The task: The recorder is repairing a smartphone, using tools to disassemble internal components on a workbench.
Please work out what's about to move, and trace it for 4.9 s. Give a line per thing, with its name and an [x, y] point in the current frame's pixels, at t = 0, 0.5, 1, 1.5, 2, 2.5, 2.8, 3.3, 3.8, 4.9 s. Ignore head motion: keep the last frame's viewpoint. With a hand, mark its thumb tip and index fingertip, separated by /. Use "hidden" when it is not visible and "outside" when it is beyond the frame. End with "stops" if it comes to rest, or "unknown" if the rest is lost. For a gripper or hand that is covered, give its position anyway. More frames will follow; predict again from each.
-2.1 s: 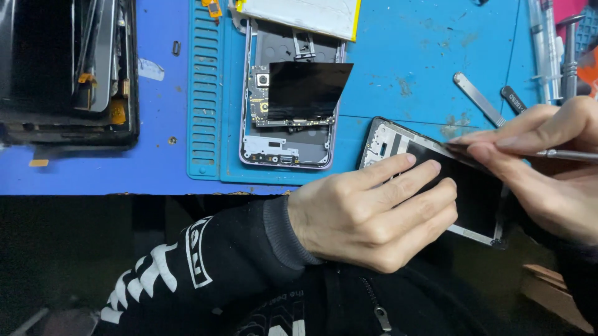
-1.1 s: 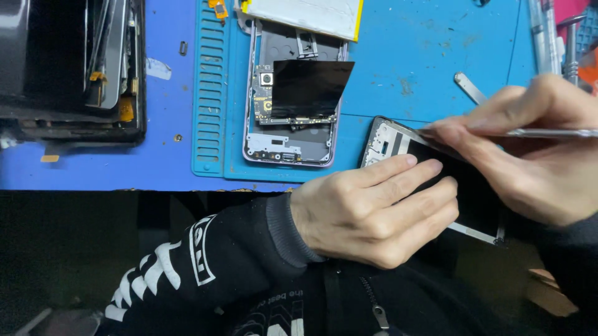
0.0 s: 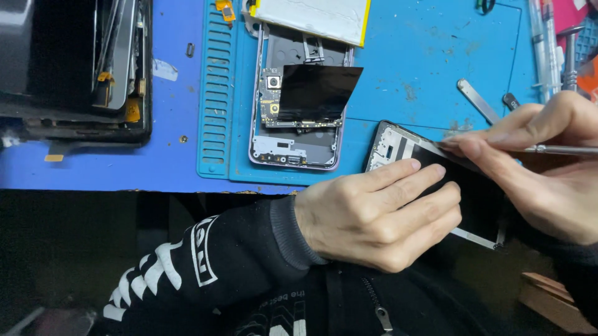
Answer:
metal-handled scraper knife: [536, 148] [528, 145] [526, 142] [537, 149] [524, 147] [529, 158] [534, 159] [536, 164] [521, 162] [587, 118]
right hand: [471, 137]/[504, 139] [459, 137]/[499, 139] [462, 131]/[491, 133] [470, 136]/[505, 138] [461, 136]/[499, 140] [462, 139]/[500, 141] [466, 144]/[502, 142] [469, 146]/[501, 147] [462, 147]/[494, 146] [527, 121]/[515, 118]

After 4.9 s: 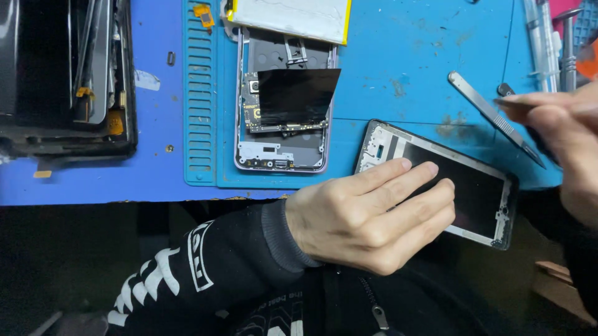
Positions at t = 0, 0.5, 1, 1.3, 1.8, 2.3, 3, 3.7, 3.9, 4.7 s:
metal-handled scraper knife: [581, 109] [542, 207] [553, 202] [564, 221] [558, 186] [550, 150] [522, 173] [511, 151] [502, 150] [489, 149]
left hand: [434, 219]/[441, 200] [431, 220]/[448, 204] [434, 221]/[448, 205] [435, 220]/[449, 204] [437, 218]/[449, 203] [434, 217]/[446, 201] [427, 219]/[437, 200] [427, 221]/[425, 199] stops
right hand: [521, 115]/[508, 112] [501, 181]/[487, 155] [501, 169]/[510, 162] [515, 185]/[514, 164] [579, 153]/[544, 171] [508, 136]/[513, 147] [463, 155]/[477, 156] [448, 138]/[474, 130] [444, 141]/[465, 129] [429, 134]/[451, 132]

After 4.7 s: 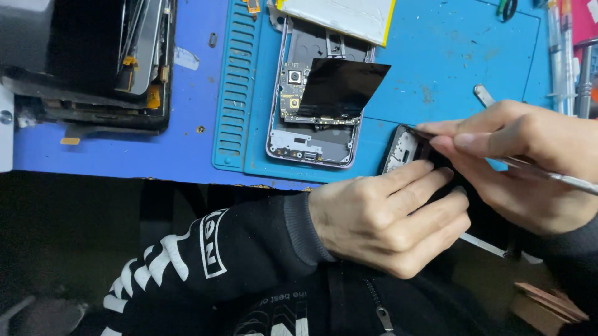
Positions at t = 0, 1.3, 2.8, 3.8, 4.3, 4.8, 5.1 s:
right hand: [452, 144]/[477, 143] [458, 144]/[481, 144] [450, 151]/[452, 148] [441, 141]/[461, 139] [445, 146]/[463, 140] [438, 143]/[467, 135] [440, 145]/[473, 138]

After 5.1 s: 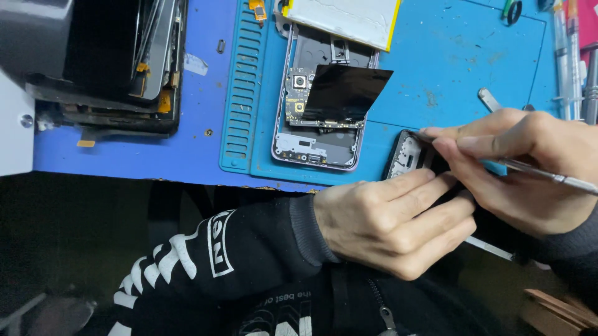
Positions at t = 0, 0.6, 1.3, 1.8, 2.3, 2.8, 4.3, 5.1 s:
metal-handled scraper knife: [514, 164] [513, 160] [515, 174] [510, 177] [508, 166] [510, 164] [515, 212] [507, 209]
right hand: [445, 150]/[478, 143] [443, 143]/[479, 138] [446, 151]/[473, 147] [441, 147]/[469, 149] [450, 151]/[466, 145] [448, 148]/[484, 142] [471, 189]/[461, 168] [466, 186]/[450, 167]

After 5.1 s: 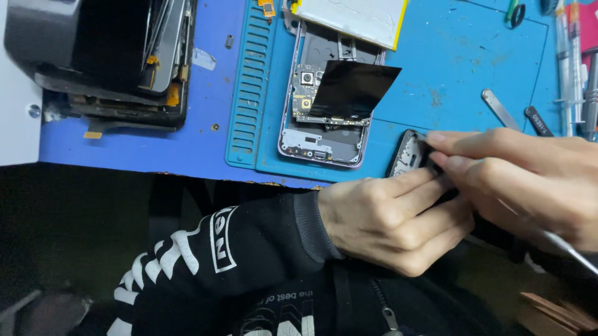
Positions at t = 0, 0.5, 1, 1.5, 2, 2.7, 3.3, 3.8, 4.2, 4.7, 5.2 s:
metal-handled scraper knife: [509, 205] [506, 188] [504, 206] [505, 202] [506, 191] [516, 154] [508, 197] [506, 198] [507, 199] [508, 201] [538, 169]
left hand: [443, 231]/[460, 204] [442, 230]/[450, 209] [439, 231]/[453, 206] [437, 231]/[454, 205] [438, 232]/[449, 205] [441, 227]/[442, 207] [436, 232]/[453, 203] [437, 229]/[451, 203] [436, 231]/[456, 203] [439, 228]/[451, 203] [445, 229]/[445, 208]
right hand: [468, 182]/[453, 164] [467, 176]/[456, 158] [457, 166]/[448, 154] [455, 170]/[449, 155] [453, 162]/[452, 149] [453, 136]/[487, 137] [452, 155]/[457, 150] [451, 165]/[456, 156] [459, 164]/[456, 155] [457, 160]/[453, 156] [466, 152]/[497, 142]

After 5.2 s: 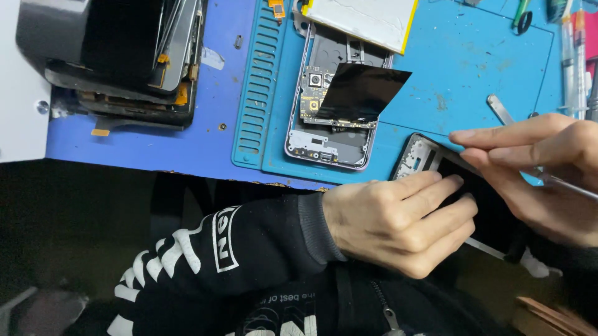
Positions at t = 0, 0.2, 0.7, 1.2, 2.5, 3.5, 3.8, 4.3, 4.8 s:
black and silver phone frame: [462, 197] [461, 196] [471, 200] [499, 238] [449, 215] [459, 221] [456, 223] stops
metal-handled scraper knife: [540, 175] [515, 194] [574, 174] [565, 216] [575, 177] [545, 217] [551, 208] [555, 212] [539, 218]
left hand: [448, 231]/[449, 211] [446, 231]/[453, 208] [461, 229]/[468, 212] [460, 253]/[464, 251] [437, 213]/[471, 192] [458, 225]/[489, 189] [456, 223]/[484, 194] [455, 223]/[482, 194] [451, 225]/[482, 195]
right hand: [470, 156]/[501, 147] [455, 164]/[468, 157] [522, 143]/[524, 148] [507, 195]/[505, 184] [526, 159]/[553, 156] [516, 191]/[507, 181] [526, 187]/[504, 175] [508, 187]/[519, 175] [519, 194]/[484, 174]

